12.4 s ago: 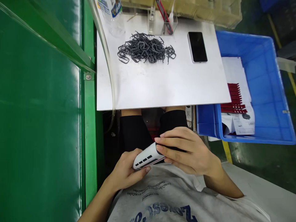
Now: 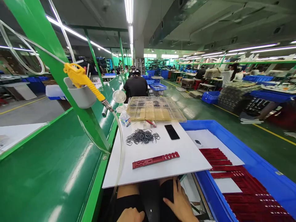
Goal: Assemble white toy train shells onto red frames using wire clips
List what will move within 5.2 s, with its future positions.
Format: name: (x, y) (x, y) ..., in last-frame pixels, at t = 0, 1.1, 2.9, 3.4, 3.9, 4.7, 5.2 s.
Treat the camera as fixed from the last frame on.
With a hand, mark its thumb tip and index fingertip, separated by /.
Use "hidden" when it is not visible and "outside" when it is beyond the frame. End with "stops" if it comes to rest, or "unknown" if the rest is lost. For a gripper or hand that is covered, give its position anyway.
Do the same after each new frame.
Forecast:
white toy train shell: (105, 111) (105, 111) (105, 111) (57, 193) outside (124, 209) (125, 214)
yellow air blow gun: (83, 80) (83, 80) (83, 80) (83, 80) (164, 130) outside outside
right hand: (167, 198)/(173, 180) (170, 184)/(176, 178) unknown

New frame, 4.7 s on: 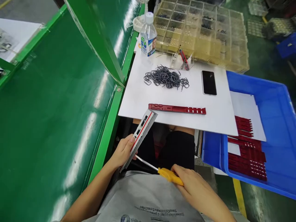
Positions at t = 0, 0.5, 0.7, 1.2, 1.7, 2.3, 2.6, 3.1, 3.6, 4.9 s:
white toy train shell: (138, 138) (133, 142) (132, 143) (107, 157) (152, 160) (181, 161) (196, 159) (200, 110) (203, 112) (190, 113)
yellow air blow gun: (171, 176) (170, 183) (168, 178) (247, 76) hidden hidden hidden hidden hidden hidden
left hand: (136, 137)/(137, 146) (137, 138)/(136, 149) (136, 139)/(136, 150) (123, 138)/(135, 148) unknown
right hand: (178, 179)/(175, 181) (176, 182)/(174, 184) (176, 179)/(172, 179) (196, 114)/(192, 112) unknown

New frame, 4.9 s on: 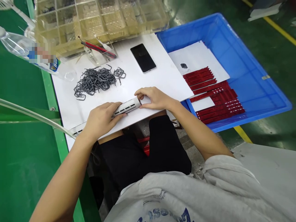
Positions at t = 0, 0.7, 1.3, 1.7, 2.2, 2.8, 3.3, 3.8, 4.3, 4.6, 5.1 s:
white toy train shell: (106, 117) (107, 118) (147, 126) (149, 161) (107, 192) (116, 166) (105, 177) (101, 178) (103, 178) (107, 178) (116, 185)
dark U-shaped wire clip: hidden hidden hidden hidden hidden (115, 81) (123, 93) (118, 99) (86, 172) (99, 171) hidden
left hand: (125, 113)/(122, 105) (127, 113)/(124, 104) (122, 145)/(122, 126) (118, 185)/(116, 169) outside/(87, 173) (122, 174)/(118, 169) (109, 180)/(115, 171) (108, 175)/(111, 172) (121, 181)/(121, 172) (123, 181)/(120, 178) (129, 193)/(127, 189)
right hand: (140, 108)/(135, 98) (141, 111)/(133, 93) (171, 113)/(169, 113) (180, 139)/(177, 137) (132, 192)/(133, 168) (114, 86)/(118, 84) (127, 88)/(128, 91) (116, 103)/(114, 101) (94, 180)/(79, 179) (105, 180)/(94, 174) (122, 185)/(89, 186)

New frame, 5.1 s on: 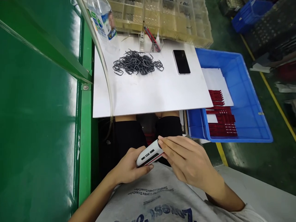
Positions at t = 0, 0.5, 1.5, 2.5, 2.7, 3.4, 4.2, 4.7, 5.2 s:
white toy train shell: (150, 154) (153, 149) (104, 147) (124, 145) (128, 145) (138, 139) (150, 150) (154, 153) (151, 154)
dark U-shaped wire clip: hidden hidden hidden (164, 89) (164, 87) (160, 91) (161, 138) (167, 143) (164, 143)
left hand: (153, 166)/(149, 164) (152, 157)/(145, 159) unknown
right hand: (164, 153)/(152, 140) (159, 151)/(159, 132) (156, 129)/(154, 128) (159, 88)/(160, 80) (161, 87)/(166, 85) (158, 93)/(154, 88) (164, 143)/(157, 137) (170, 147)/(163, 141) (164, 154)/(158, 143)

